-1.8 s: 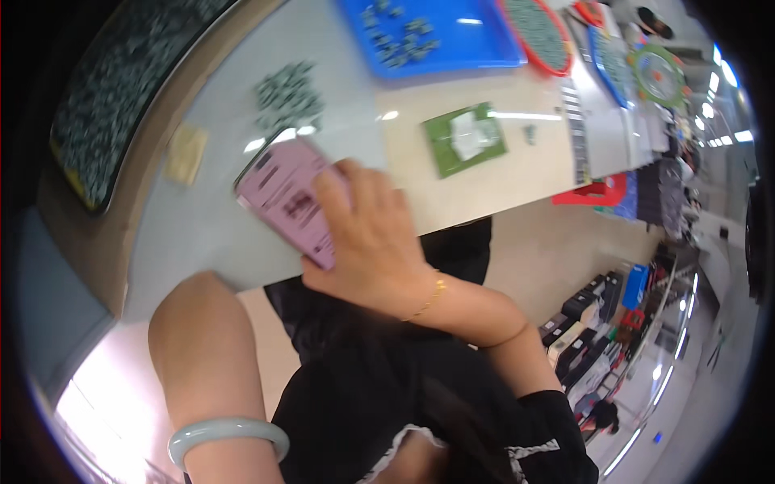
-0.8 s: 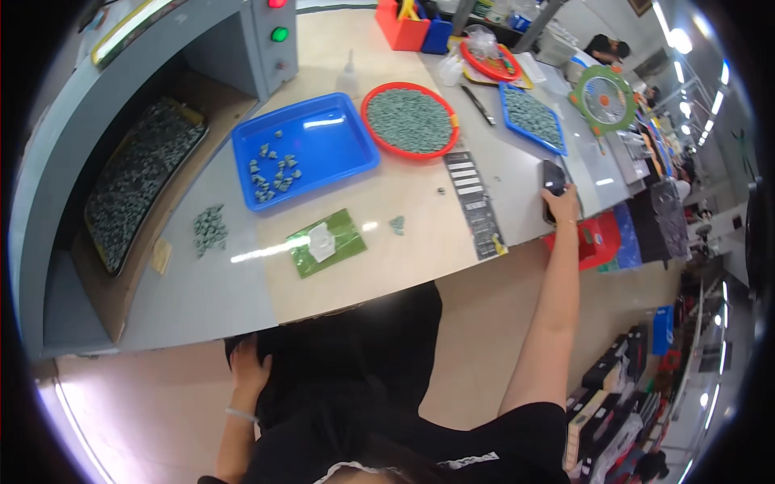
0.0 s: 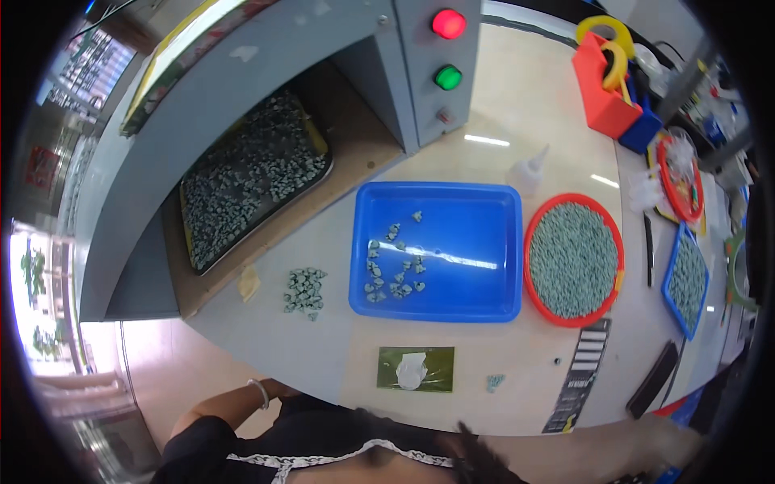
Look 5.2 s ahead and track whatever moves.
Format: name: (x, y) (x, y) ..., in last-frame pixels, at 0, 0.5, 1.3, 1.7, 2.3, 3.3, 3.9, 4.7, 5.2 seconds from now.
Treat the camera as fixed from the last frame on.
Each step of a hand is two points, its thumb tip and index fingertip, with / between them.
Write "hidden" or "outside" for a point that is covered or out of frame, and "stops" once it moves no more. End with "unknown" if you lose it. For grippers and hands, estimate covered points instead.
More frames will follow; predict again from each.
grey-green molded piece: hidden hidden hidden hidden hidden hidden (278, 331) (302, 401) (323, 409)
left hand: (311, 394)/(317, 383) (308, 395)/(314, 385) (269, 367)/(259, 355) (262, 369)/(262, 356) (265, 369)/(261, 356) (256, 362)/(251, 349) (280, 337)/(275, 324) (295, 399)/(299, 393) (316, 414)/(320, 412)
right hand: (450, 447)/(456, 435) (395, 396)/(399, 380) (491, 438)/(494, 444) (471, 428)/(481, 433) (474, 412)/(488, 410) (489, 435)/(490, 441) (471, 406)/(474, 405) (332, 421)/(336, 414) (325, 415)/(324, 412)

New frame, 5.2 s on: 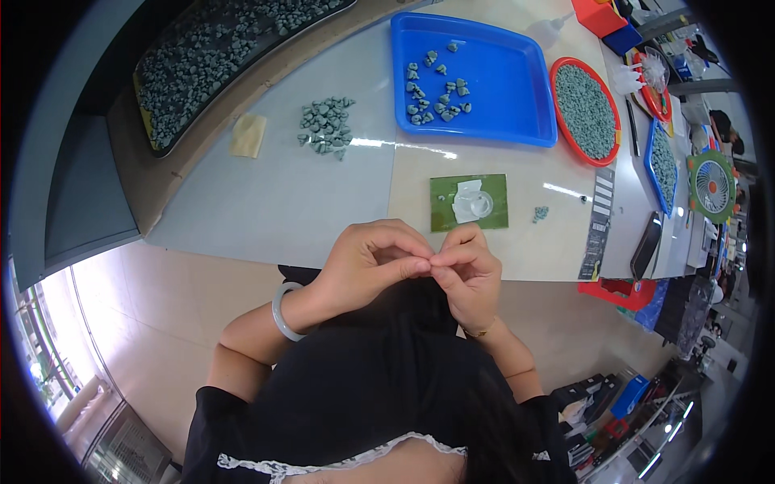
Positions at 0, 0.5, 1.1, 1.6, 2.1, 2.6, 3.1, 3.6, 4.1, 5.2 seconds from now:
grey-green molded piece: (427, 257) (453, 262) (435, 238) (426, 237) (429, 240) (432, 243) (446, 248) (439, 112) hidden hidden
tiny grey-green insert: hidden hidden (489, 211) (480, 208) (454, 242) hidden hidden hidden hidden hidden
left hand: (423, 265)/(428, 259) (449, 254)/(445, 260) (433, 244)/(436, 235) (424, 245)/(431, 230) (425, 247)/(429, 231) (427, 250)/(431, 234) (440, 257)/(445, 243) (433, 120)/(439, 103) (380, 102)/(386, 97) (450, 247)/(456, 244)
right hand: (430, 267)/(433, 259) (455, 263)/(461, 256) (496, 214)/(500, 207) (489, 212)/(492, 206) (458, 241)/(465, 234) (444, 249)/(442, 240) (450, 254)/(452, 251) (508, 254)/(527, 240) (572, 222)/(574, 217) (473, 241)/(477, 240)

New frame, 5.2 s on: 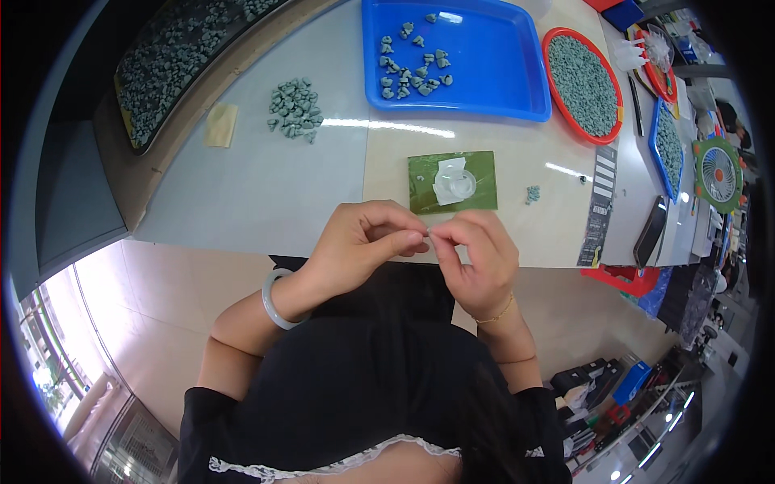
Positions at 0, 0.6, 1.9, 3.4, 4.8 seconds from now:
green pad with glue dish: (452, 181) (452, 181) (452, 181) (450, 181) (419, 171)
grey-green molded piece: (426, 235) (415, 250) (405, 230) (399, 69) hidden
tiny grey-green insert: hidden (419, 251) (462, 202) hidden hidden
left hand: (414, 234)/(422, 231) (408, 246)/(412, 247) (401, 238)/(408, 220) (391, 82)/(395, 68) (374, 70)/(382, 51)
right hand: (441, 228)/(444, 227) (425, 250)/(428, 243) (469, 205)/(474, 200) (498, 206)/(520, 169) (562, 159)/(562, 146)

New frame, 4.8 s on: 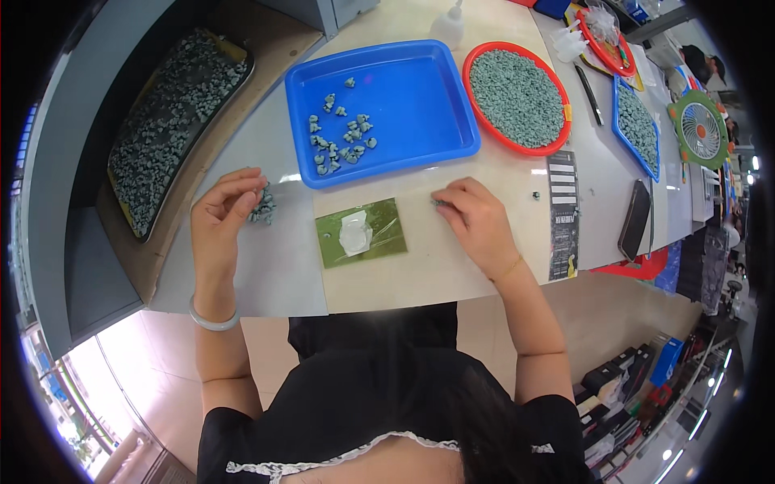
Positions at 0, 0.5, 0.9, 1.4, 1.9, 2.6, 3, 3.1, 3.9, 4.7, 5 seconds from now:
grey-green molded piece: (262, 191) (261, 303) (283, 311) (291, 306) (299, 301) (285, 295) (280, 292) (279, 293) (283, 289) (288, 291) (292, 289)
tiny grey-green insert: hidden hidden hidden hidden (302, 300) (302, 261) (297, 261) (297, 260) hidden hidden hidden
left hand: (251, 197)/(253, 180) (256, 310)/(255, 298) (281, 317)/(279, 308) (293, 304)/(298, 300) (293, 300)/(296, 298) (285, 301)/(284, 292) (282, 303)/(279, 287) (281, 303)/(278, 287) (284, 298)/(279, 281) (287, 301)/(282, 288) (289, 298)/(287, 286)
right hand: (450, 205)/(446, 192) (422, 263)/(422, 258) (400, 263)/(401, 258) (302, 300)/(302, 296) (304, 301)/(302, 293) (310, 263)/(304, 261) (308, 263)/(299, 260) (308, 262)/(299, 259) (295, 291)/(282, 287) (300, 291)/(288, 291) (303, 290)/(292, 291)

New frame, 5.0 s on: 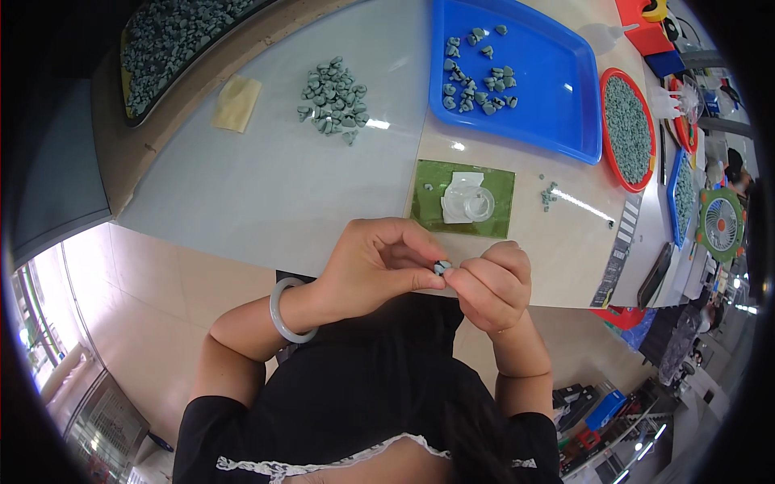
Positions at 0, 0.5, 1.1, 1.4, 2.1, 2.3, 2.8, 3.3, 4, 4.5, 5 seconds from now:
grey-green molded piece: (442, 266) (463, 255) hidden hidden hidden hidden hidden hidden hidden hidden hidden
grey-green molded piece: hidden hidden hidden hidden (476, 274) (477, 272) (464, 288) (456, 260) (439, 252) (453, 260) (460, 273)
tiny grey-green insert: hidden hidden hidden hidden (528, 259) (525, 253) (517, 239) (509, 225) (497, 220) (470, 274) hidden
left hand: (433, 280)/(435, 260) (456, 269)/(459, 238) (395, 11)/(398, 6) (392, 24)/(388, 18) (464, 277)/(473, 264) (463, 271)/(466, 273) (460, 282)/(459, 282) (450, 269)/(463, 249) (439, 269)/(450, 239) (447, 280)/(452, 244) (452, 287)/(456, 260)
right hand: (451, 270)/(449, 272) (530, 272)/(557, 272) (588, 263)/(607, 260) (637, 219)/(641, 214) (532, 267)/(544, 257) (489, 278)/(503, 266) (470, 285)/(485, 277) (519, 228)/(531, 224) (507, 227)/(514, 219) (471, 269)/(489, 264) (473, 283)/(476, 271)

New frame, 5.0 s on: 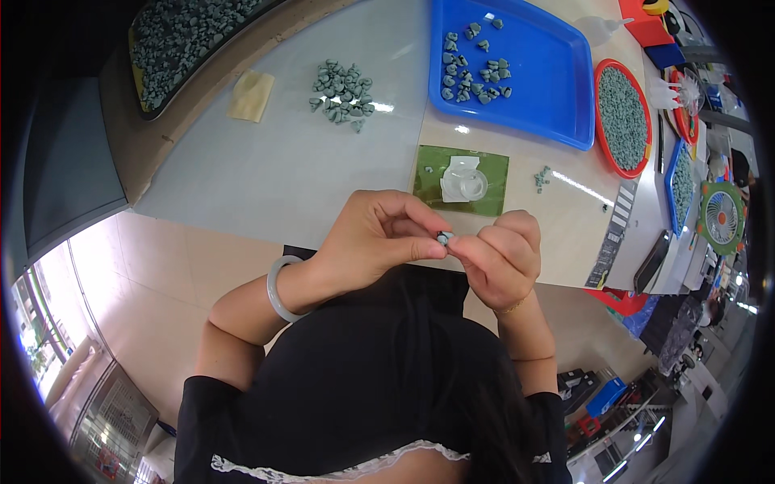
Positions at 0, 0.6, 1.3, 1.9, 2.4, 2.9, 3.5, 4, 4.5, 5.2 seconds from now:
grey-green molded piece: (444, 238) (462, 247) hidden hidden hidden hidden hidden hidden hidden hidden
grey-green molded piece: hidden hidden hidden (453, 190) (466, 253) hidden hidden (440, 230) (437, 228) (448, 236)
left hand: (438, 250)/(441, 228) (454, 261)/(460, 239) (378, 58)/(372, 56) (439, 189)/(447, 181) (459, 257)/(469, 244) (464, 256)/(469, 253) (445, 260)/(446, 256) (439, 240)/(445, 219) (432, 243)/(440, 217) (441, 246)/(443, 225)
right hand: (457, 249)/(457, 236) (467, 250)/(470, 250) (574, 240)/(591, 230) (568, 207)/(572, 202) (555, 202)/(558, 199) (469, 259)/(478, 255) (459, 262)/(468, 253) (494, 208)/(501, 203) (489, 212)/(496, 208) (458, 244)/(460, 239)

